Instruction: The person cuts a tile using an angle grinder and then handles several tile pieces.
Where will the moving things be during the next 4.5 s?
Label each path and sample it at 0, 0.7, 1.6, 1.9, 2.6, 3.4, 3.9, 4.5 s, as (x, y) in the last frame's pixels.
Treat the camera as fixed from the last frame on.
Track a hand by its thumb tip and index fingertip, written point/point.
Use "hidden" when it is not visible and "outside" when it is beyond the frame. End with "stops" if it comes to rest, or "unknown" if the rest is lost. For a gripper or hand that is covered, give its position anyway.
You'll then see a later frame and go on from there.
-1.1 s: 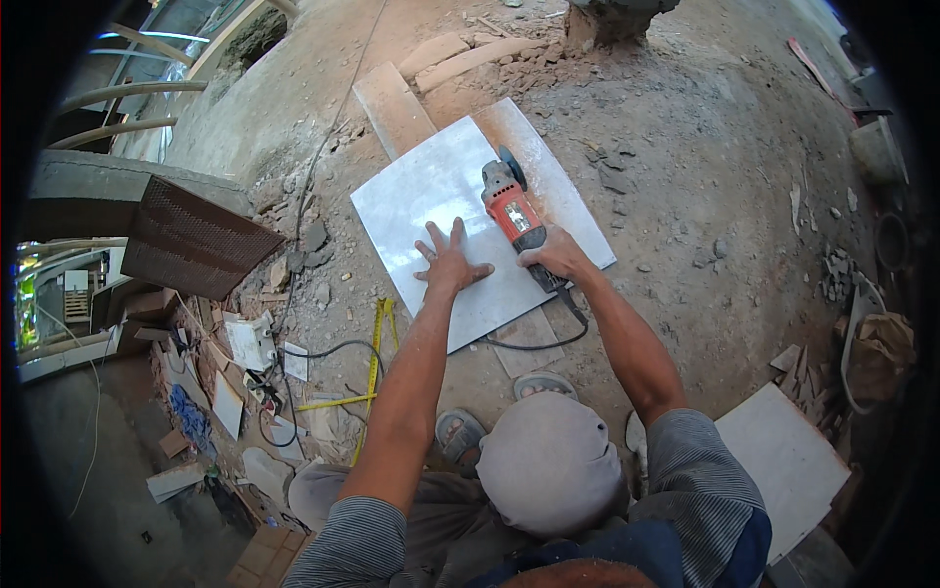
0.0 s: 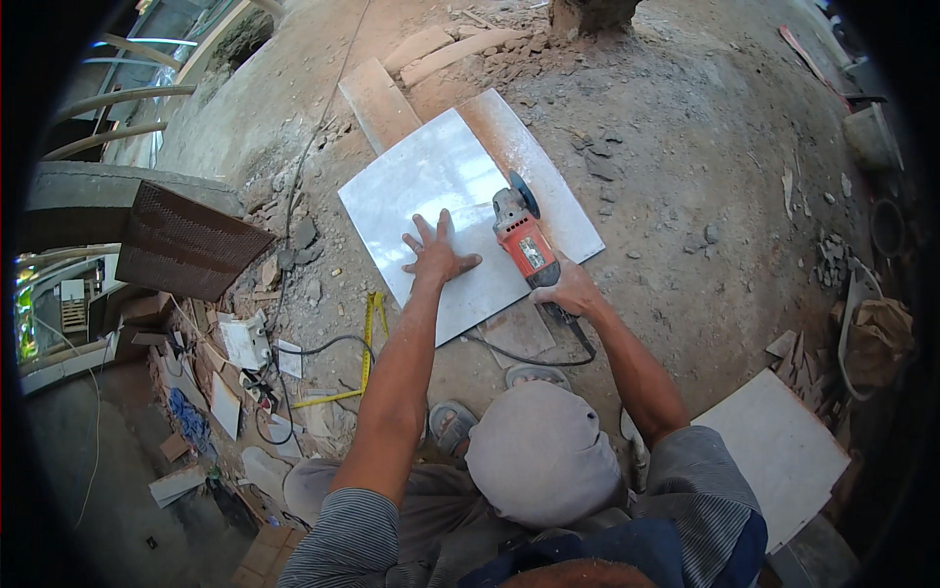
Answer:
red angle grinder: (526, 244) (527, 247) (533, 249) (526, 239) (535, 256) (549, 283) stops
right hand: (535, 295)/(544, 256) (538, 299)/(548, 261) (543, 303)/(552, 263) (535, 290)/(545, 252) (544, 307)/(555, 269) (560, 336)/(567, 296) (554, 323)/(561, 284) (558, 330)/(566, 290)

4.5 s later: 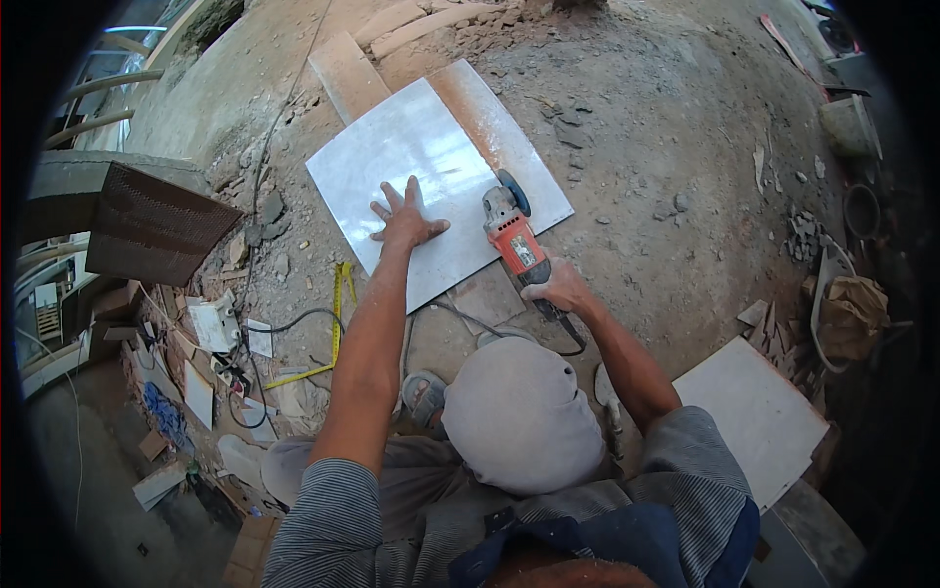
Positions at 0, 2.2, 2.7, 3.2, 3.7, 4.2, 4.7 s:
red angle grinder: (515, 243) (528, 258) (532, 265) stops
right hand: (526, 295)/(534, 256) (537, 310)/(543, 269) (541, 315)/(545, 275) stops

